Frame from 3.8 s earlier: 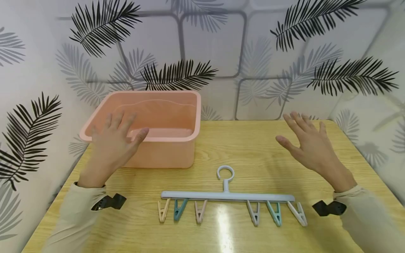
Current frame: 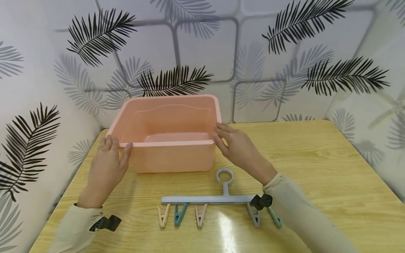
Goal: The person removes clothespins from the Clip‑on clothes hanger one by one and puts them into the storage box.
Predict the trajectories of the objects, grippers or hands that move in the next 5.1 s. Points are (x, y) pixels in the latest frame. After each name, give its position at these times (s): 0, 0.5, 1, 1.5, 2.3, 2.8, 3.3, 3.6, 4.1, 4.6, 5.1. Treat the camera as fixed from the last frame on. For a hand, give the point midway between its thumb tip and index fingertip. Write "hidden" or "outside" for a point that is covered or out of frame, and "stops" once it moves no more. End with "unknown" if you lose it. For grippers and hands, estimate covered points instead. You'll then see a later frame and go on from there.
pink plastic storage box: (168, 134) (180, 132) (194, 131) (209, 130) (224, 130) stops
left hand: (131, 140) (143, 140) (158, 140) (175, 140) (188, 141) (189, 140) (181, 150) (183, 162) (190, 177) (193, 186) (191, 193)
right hand: (214, 132) (226, 131) (241, 129) (257, 129) (271, 128) (272, 127) (276, 136) (276, 147) (263, 167) (257, 184) (259, 194)

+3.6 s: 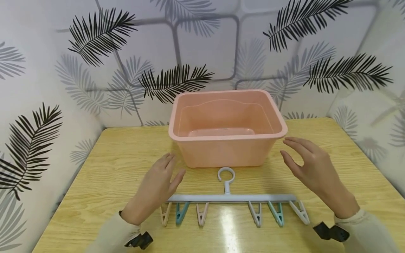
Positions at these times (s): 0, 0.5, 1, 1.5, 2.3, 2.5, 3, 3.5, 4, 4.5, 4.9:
light blue clip-on hanger: (227, 197) (227, 197) (227, 197) (227, 197) (227, 198) (227, 198) (228, 194) (227, 190) (228, 182) (229, 162) (230, 149)
mint green clothespin: (277, 214) (277, 214) (277, 214) (277, 214) (278, 217) (279, 216) (278, 213) (268, 202) (269, 189) (271, 170) (273, 157)
left hand: (184, 161) (192, 176) (194, 185) (193, 192) (194, 195) (194, 195) (194, 190) (194, 187) (192, 180) (190, 164) (189, 153)
right hand: (277, 146) (264, 165) (258, 183) (261, 193) (259, 195) (260, 193) (263, 191) (264, 187) (269, 180) (272, 162) (275, 150)

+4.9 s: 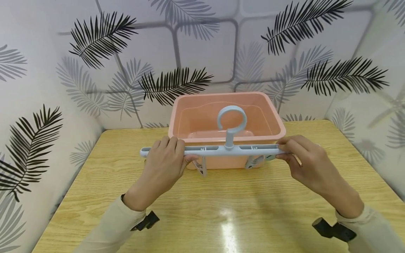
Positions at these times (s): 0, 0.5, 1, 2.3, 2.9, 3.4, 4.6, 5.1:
light blue clip-on hanger: (229, 150) (229, 141) (227, 138) (227, 145) (229, 146) (225, 146) (222, 152) (223, 149)
white clothespin: hidden (300, 152) (302, 150) (302, 161) (315, 163) (318, 161) (310, 161) (314, 166)
mint green clothespin: (271, 157) (276, 154) (276, 151) (275, 158) (278, 162) (273, 164) stops
left hand: (189, 154) (189, 146) (187, 144) (189, 152) (192, 154) (190, 152) (187, 157) (188, 155)
right hand: (273, 151) (274, 145) (288, 138) (292, 156) (299, 156) (299, 157) (299, 159) (299, 164)

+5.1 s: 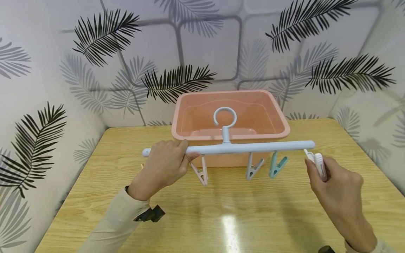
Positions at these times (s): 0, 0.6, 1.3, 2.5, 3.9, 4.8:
light blue clip-on hanger: (227, 148) (222, 146) (218, 151) hidden (219, 156) (216, 155)
white clothespin: (318, 164) (321, 167) (332, 151) (293, 125) (269, 112) hidden
mint green clothespin: (277, 165) (270, 162) (265, 169) hidden (267, 174) (263, 172)
right hand: (304, 162) (306, 166) (317, 149) (283, 128) (263, 117) (259, 111)

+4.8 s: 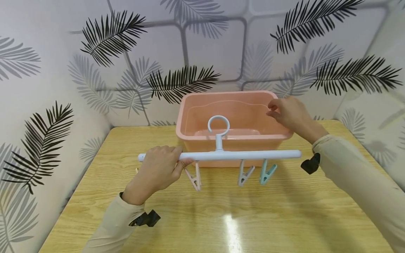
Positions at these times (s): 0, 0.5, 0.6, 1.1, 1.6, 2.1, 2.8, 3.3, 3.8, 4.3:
light blue clip-on hanger: (220, 155) (221, 154) (221, 153) (222, 153) (222, 151) (222, 150) (224, 150) (225, 152) (226, 155) (228, 157)
mint green clothespin: (267, 172) (269, 172) (269, 171) (270, 170) (271, 168) (271, 167) (272, 168) (283, 171) (289, 175) (293, 173)
right hand: (263, 112) (269, 114) (270, 115) (286, 128) (298, 141) (288, 160) (272, 163) (275, 168) (277, 170) (280, 173)

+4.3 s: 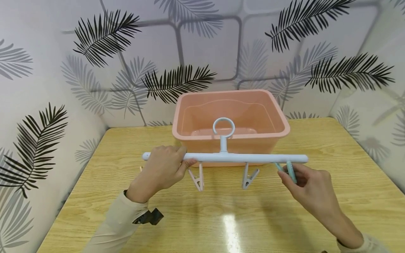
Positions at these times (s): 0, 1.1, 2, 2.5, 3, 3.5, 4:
mint green clothespin: (289, 171) (291, 175) (290, 175) (288, 173) (288, 167) (286, 155) (282, 140)
right hand: (276, 172) (283, 174) (278, 171) (279, 172) (276, 165) (279, 152) (277, 140)

